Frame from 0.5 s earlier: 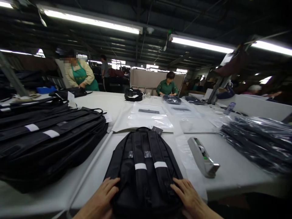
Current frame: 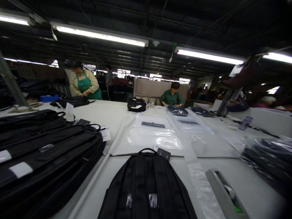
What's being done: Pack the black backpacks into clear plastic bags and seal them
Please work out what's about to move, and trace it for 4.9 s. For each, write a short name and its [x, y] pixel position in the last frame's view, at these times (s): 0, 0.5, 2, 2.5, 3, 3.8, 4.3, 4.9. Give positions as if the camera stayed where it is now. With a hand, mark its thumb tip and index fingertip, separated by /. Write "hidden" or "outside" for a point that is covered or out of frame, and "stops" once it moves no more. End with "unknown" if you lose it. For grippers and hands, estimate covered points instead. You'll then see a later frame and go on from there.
black backpack: [148, 196] [147, 171] hidden hidden [151, 174] [152, 165] [151, 161] [152, 168]

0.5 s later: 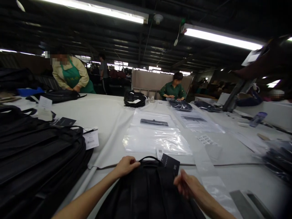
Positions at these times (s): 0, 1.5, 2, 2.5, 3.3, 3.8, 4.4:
black backpack: [148, 196] hidden hidden [153, 198] [154, 193] [153, 195] [153, 202]

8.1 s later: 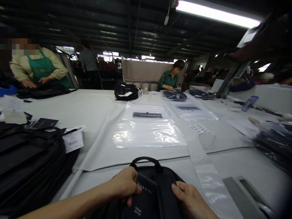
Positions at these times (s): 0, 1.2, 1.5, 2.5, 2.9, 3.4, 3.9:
black backpack: [148, 198] [147, 179] [145, 160] stops
left hand: [140, 194]/[138, 194] [154, 192]/[158, 171] [144, 140]/[144, 137] [140, 132]/[139, 133] [137, 129]/[134, 130] [120, 127]/[119, 129] [114, 126]/[114, 126]
right hand: [172, 185]/[174, 196] [170, 168]/[166, 166] [165, 138]/[163, 137] [159, 132]/[158, 134] [159, 129]/[160, 131] [171, 129]/[172, 133] [178, 133]/[178, 131]

